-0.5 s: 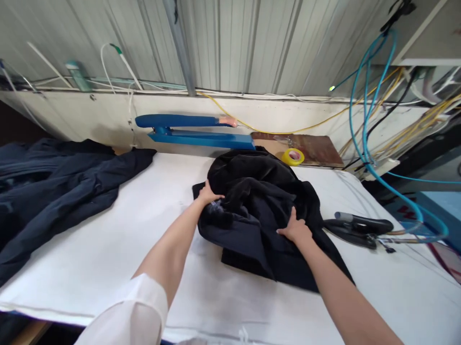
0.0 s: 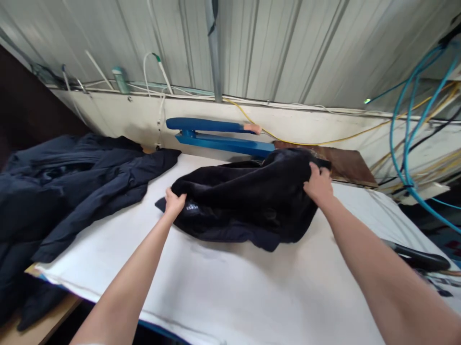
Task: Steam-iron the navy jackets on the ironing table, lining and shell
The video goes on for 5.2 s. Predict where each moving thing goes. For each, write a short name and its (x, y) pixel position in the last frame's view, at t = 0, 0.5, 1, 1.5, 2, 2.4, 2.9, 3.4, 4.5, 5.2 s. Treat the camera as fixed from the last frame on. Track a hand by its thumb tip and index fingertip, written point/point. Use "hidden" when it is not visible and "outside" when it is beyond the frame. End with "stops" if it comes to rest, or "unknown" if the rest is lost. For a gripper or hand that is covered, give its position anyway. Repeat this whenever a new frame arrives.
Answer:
navy jacket with black fleece lining: (245, 199) (235, 204) (242, 210) (248, 214) (256, 218) (252, 218) (244, 210) (235, 212) stops
black steam iron with blue hoses: (418, 263) (418, 263) (418, 263) (418, 263) (406, 271) (391, 316) (277, 277) (259, 276) (210, 266) (171, 249)
left hand: (185, 194)/(173, 188) (207, 242)/(212, 226) (223, 250)/(243, 247) (270, 274)/(277, 259) (262, 272)/(269, 261) (192, 235)/(196, 224) (174, 226)/(171, 224) (202, 252)/(206, 241) (164, 223)/(167, 214) (158, 206)/(159, 204)
right hand: (304, 182)/(310, 171) (270, 234)/(269, 233) (293, 256)/(301, 246) (305, 267)/(306, 253) (378, 256)/(374, 242) (354, 282)/(358, 283) (258, 264)/(268, 254) (248, 264)/(259, 255) (202, 254)/(217, 244) (159, 241)/(181, 231)

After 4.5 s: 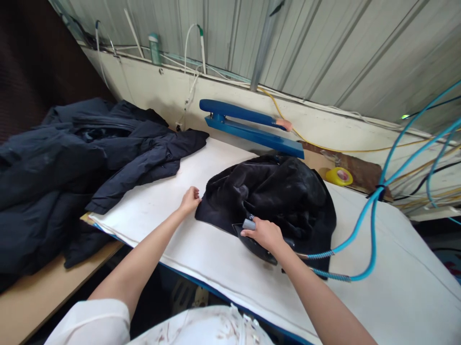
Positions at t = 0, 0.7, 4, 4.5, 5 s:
navy jacket with black fleece lining: (270, 201) (270, 201) (286, 242) (287, 233) (283, 233)
black steam iron with blue hoses: (259, 242) (227, 223) (400, 264) stops
left hand: (200, 200)/(202, 193) (197, 183)/(197, 182) (242, 215)/(243, 211) (248, 177)/(250, 163) (245, 186)/(246, 185)
right hand: (243, 233)/(253, 227) (206, 214)/(220, 210) (338, 254)/(336, 242) (327, 208)/(337, 199) (321, 227)/(316, 220)

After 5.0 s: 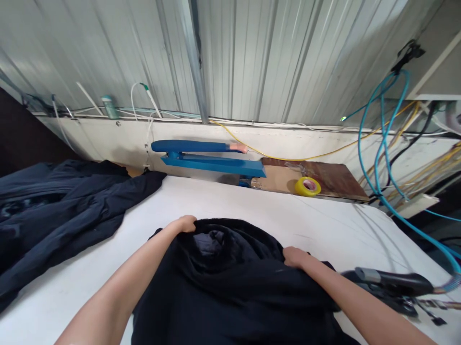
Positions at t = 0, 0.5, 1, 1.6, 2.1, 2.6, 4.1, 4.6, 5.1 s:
navy jacket with black fleece lining: (234, 287) (242, 275) (238, 286) (229, 286) (236, 281) (238, 285) (234, 309) (229, 312) (236, 306)
left hand: (191, 228)/(196, 225) (183, 233)/(196, 227) (179, 239)/(168, 226) (172, 237)/(166, 225) (168, 224)/(164, 221) (158, 230)/(149, 218) (203, 262)/(209, 246) (213, 269)/(217, 264) (244, 275)/(243, 251)
right hand: (289, 259)/(283, 249) (303, 237)/(308, 236) (304, 283)/(311, 279) (266, 258)/(269, 247) (304, 237)/(320, 234) (308, 218)/(314, 216) (298, 290)/(299, 273) (308, 298)/(307, 295) (307, 261)/(305, 245)

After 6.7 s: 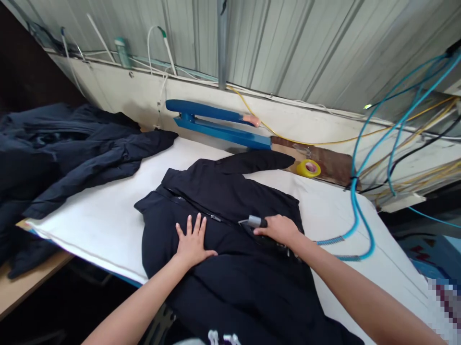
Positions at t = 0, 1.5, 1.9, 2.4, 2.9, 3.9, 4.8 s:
navy jacket with black fleece lining: (227, 244) (227, 244) (231, 246) (224, 235) (223, 228) (218, 222) (228, 243)
black steam iron with blue hoses: (270, 237) (298, 247) (254, 224) (209, 203) (196, 188) (198, 173) (293, 217)
left hand: (216, 253)/(205, 219) (250, 214)/(252, 199) (177, 194)/(181, 184) (170, 182)/(168, 182) (164, 182)/(162, 181) (164, 186)/(164, 188) (203, 211)/(200, 199)
right hand: (256, 229)/(269, 226) (287, 238)/(298, 237) (241, 217)/(252, 214) (196, 200)/(211, 196) (183, 184)/(197, 182) (181, 167)/(196, 167) (281, 201)/(292, 207)

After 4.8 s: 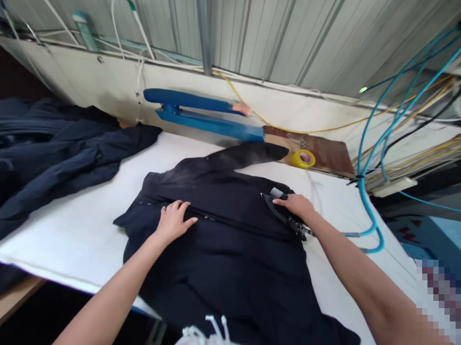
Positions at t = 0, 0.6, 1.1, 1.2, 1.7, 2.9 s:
navy jacket with black fleece lining: (223, 244) (223, 244) (213, 241) (212, 243) (207, 238) (202, 247)
black steam iron with blue hoses: (288, 214) (261, 258) (280, 284) (256, 291) (260, 285) (193, 233)
left hand: (192, 217)/(187, 203) (189, 260)/(177, 221) (170, 306)/(177, 278) (173, 330)/(181, 306) (126, 236)/(129, 225) (103, 209)/(108, 202)
right hand: (275, 198)/(286, 203) (248, 257)/(257, 246) (266, 288)/(281, 277) (245, 296)/(262, 278) (243, 273)/(261, 261) (171, 228)/(198, 218)

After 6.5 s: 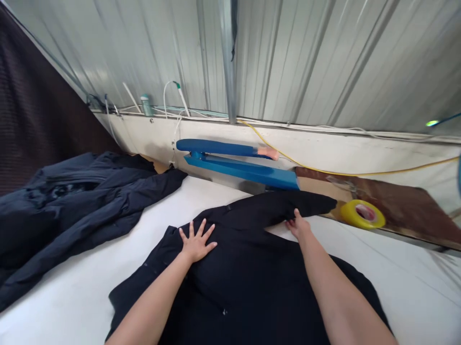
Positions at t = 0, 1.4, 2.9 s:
navy jacket with black fleece lining: (245, 283) outside outside
left hand: (216, 244)/(213, 226) (250, 299)/(260, 282) (109, 289)/(123, 271)
right hand: (294, 210)/(294, 213) outside outside/(229, 335)

